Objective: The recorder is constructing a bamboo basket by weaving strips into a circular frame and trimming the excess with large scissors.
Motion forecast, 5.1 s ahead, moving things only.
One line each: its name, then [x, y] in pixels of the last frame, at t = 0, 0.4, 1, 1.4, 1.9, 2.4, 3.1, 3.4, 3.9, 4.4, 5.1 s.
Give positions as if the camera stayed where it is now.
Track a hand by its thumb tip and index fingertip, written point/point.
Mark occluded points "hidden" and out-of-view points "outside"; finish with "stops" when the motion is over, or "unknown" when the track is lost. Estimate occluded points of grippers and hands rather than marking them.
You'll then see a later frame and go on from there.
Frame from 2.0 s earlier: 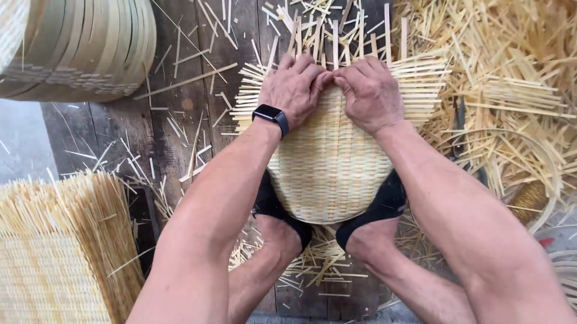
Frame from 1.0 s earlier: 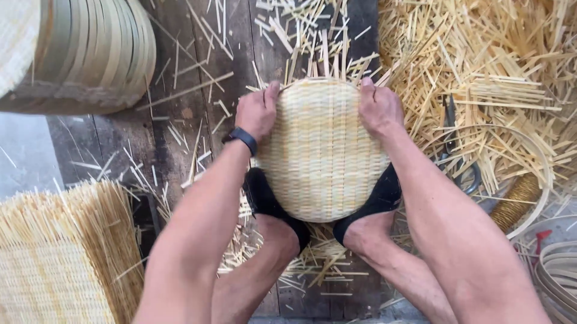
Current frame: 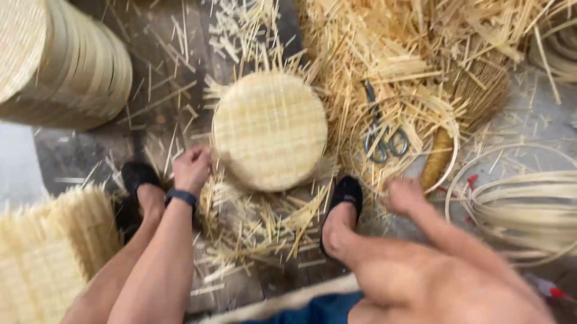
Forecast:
round woven bamboo tray: [270, 131] [257, 145] [257, 117] [277, 156] [271, 162] [264, 161] [268, 156] [270, 157] [271, 161] [270, 164] [268, 165]
round wooden mold with two handles: hidden hidden hidden [274, 152] [269, 160] [263, 159] [267, 155] [269, 156] [271, 160] [269, 162] [267, 164]
large metal scissors: [379, 128] [379, 128] [379, 128] [379, 128] [379, 128] [366, 154] [325, 135] [322, 123] [320, 126] [320, 129] [323, 136]
thin bamboo hoop: [406, 147] [475, 166] [427, 127] stops
left hand: [209, 147]/[210, 148] [202, 138]/[207, 143] [176, 134]/[196, 128] [204, 144]/[216, 148] [265, 140]/[218, 148] [288, 165]/[236, 132] [291, 168]/[246, 125] [291, 170]/[248, 125] [287, 184]/[261, 127] [278, 192]/[275, 130] [282, 135]/[231, 155]
right hand: [381, 202]/[389, 189] [449, 217]/[449, 204] [328, 117]/[330, 126] [350, 129]/[342, 130] [374, 155]/[388, 145] [360, 189]/[359, 177] [340, 154]/[352, 150] [331, 137]/[347, 123] [322, 140]/[339, 123] [321, 142]/[343, 131] [339, 149]/[345, 143]

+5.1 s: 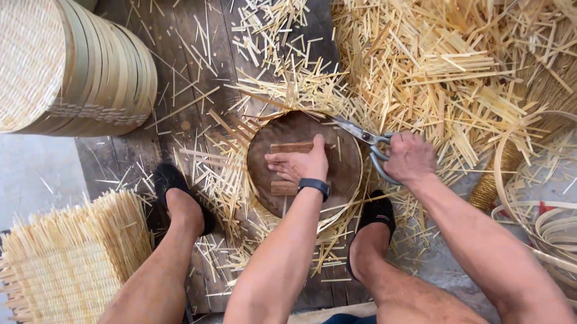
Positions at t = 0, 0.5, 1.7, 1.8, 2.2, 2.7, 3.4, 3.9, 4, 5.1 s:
large metal scissors: [370, 139] [364, 131] [394, 165] [384, 153] [377, 135] [366, 130] [375, 130] [380, 136] [379, 137] [363, 141]
clump of bamboo strip offcuts: hidden hidden hidden hidden hidden hidden [410, 106] [374, 130] [370, 128] [361, 120]
left hand: [322, 136]/[266, 156] [330, 143]/[270, 144] [339, 148]/[277, 138] [337, 151]/[279, 137] [340, 162]/[286, 135] [339, 173]/[293, 133] [321, 191]/[316, 138] [312, 187]/[324, 149] [312, 185]/[325, 150] [307, 200]/[327, 183]
right hand: [387, 151]/[396, 144] [375, 140]/[393, 135] [395, 181]/[420, 171] [387, 168]/[416, 160] [384, 145]/[405, 140] [373, 140]/[405, 141] [386, 128]/[390, 112] [390, 144]/[401, 137] [378, 141]/[396, 128] [372, 133]/[382, 117]

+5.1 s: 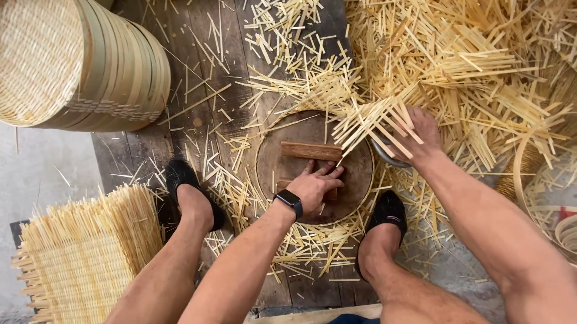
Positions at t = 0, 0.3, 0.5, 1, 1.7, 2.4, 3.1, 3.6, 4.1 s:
large metal scissors: [379, 144] [390, 141] [380, 135] [358, 121] [368, 126] [384, 124] [421, 154] [443, 110] [426, 133]
clump of bamboo strip offcuts: [377, 121] [383, 126] [373, 120] [392, 134] [391, 151] [379, 158] hidden hidden hidden
left hand: [319, 202]/[341, 185] [341, 184]/[309, 156] [342, 144]/[287, 149] [342, 161]/[291, 142] [342, 186]/[311, 142] [334, 196]/[322, 145] [336, 203]/[321, 149] [327, 145]/[321, 125] [353, 127]/[343, 121]
right hand: [388, 135]/[398, 119] [411, 146]/[420, 132] [403, 127]/[407, 111] [418, 104]/[411, 106] [400, 128]/[405, 132] [409, 127]/[412, 130] [427, 168]/[442, 163] [426, 124]/[445, 137] [374, 166]/[378, 165]

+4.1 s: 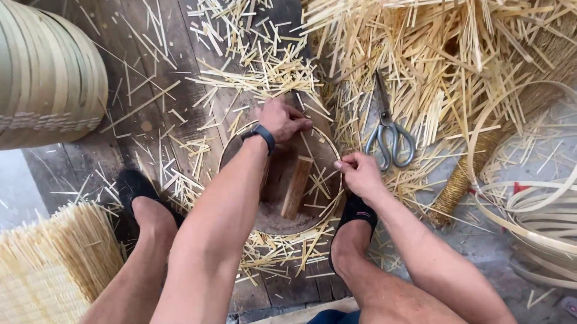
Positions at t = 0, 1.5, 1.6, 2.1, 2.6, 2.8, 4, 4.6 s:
round woven bamboo tray: [282, 178] [271, 177] [276, 164] [276, 163] [222, 168] [255, 162] [251, 171] [259, 138]
round wooden mold with two handles: [282, 178] [282, 166] [286, 153] [283, 152] [276, 147] [294, 151] [280, 152] [280, 152]
left hand: [311, 126]/[300, 120] [232, 195]/[231, 197] [251, 199]/[248, 201] [269, 204]/[259, 207] [232, 197]/[212, 188] [254, 185]/[238, 149] [178, 127]/[198, 148] [315, 187]/[318, 159]
right hand: [336, 165]/[340, 163] [339, 171]/[343, 164] [341, 172]/[347, 164] [338, 175]/[346, 169] [273, 155]/[276, 138] [287, 162]/[280, 148] [347, 202]/[342, 200] [345, 204]/[346, 201]

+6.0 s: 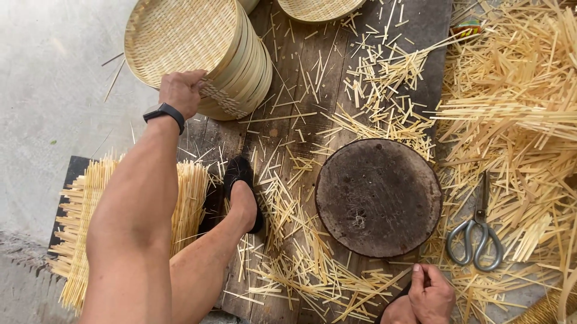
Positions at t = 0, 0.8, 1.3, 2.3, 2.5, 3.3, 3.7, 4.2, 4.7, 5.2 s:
round woven bamboo tray: [182, 38] [211, 57] stops
thin bamboo hoop: outside outside outside outside outside outside outside outside [508, 228] [467, 232]
square woven bamboo mat: [90, 225] [122, 227] [218, 217] [380, 201] [380, 201] [372, 194] [378, 192] [388, 196] stops
left hand: [199, 82]/[205, 72] [203, 231]/[196, 192] unknown
right hand: [416, 267]/[419, 269] [418, 262]/[419, 265] [418, 261]/[417, 262] [441, 231]/[443, 223] [436, 229]/[444, 220] [439, 229]/[445, 220] [537, 305]/outside outside outside outside

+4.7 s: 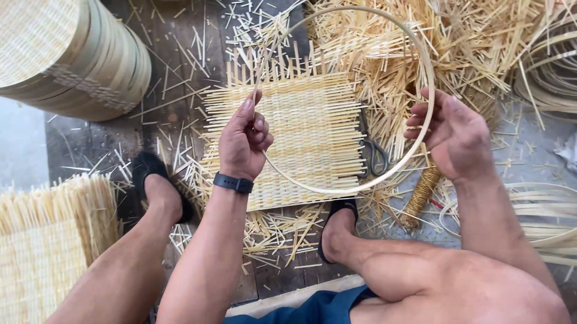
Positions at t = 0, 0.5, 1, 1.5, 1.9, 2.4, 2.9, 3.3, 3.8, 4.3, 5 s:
thin bamboo hoop: [343, 99] [325, 119] [307, 82] [293, 112] [276, 125] [279, 134] [282, 139] [283, 144] [276, 142] [279, 125] [277, 125]
left hand: [245, 99]/[259, 91] [229, 103]/[235, 122] [264, 105]/[245, 88] [190, 92]/[199, 111] [211, 126]/[214, 127] [222, 148]/[221, 138] [229, 149]/[224, 148] [231, 154]/[225, 151] [225, 149]/[220, 147] [269, 84]/[267, 82] [271, 85]/[272, 85]
right hand: [450, 98]/[424, 94] [423, 89]/[416, 115] [412, 18]/[387, 43] [374, 57]/[383, 95] [335, 126]/[337, 118] [332, 131]/[334, 129] [332, 134]/[337, 130] [333, 137]/[339, 132] [320, 136]/[328, 127] [260, 191]/[256, 163] [280, 94]/[279, 81]

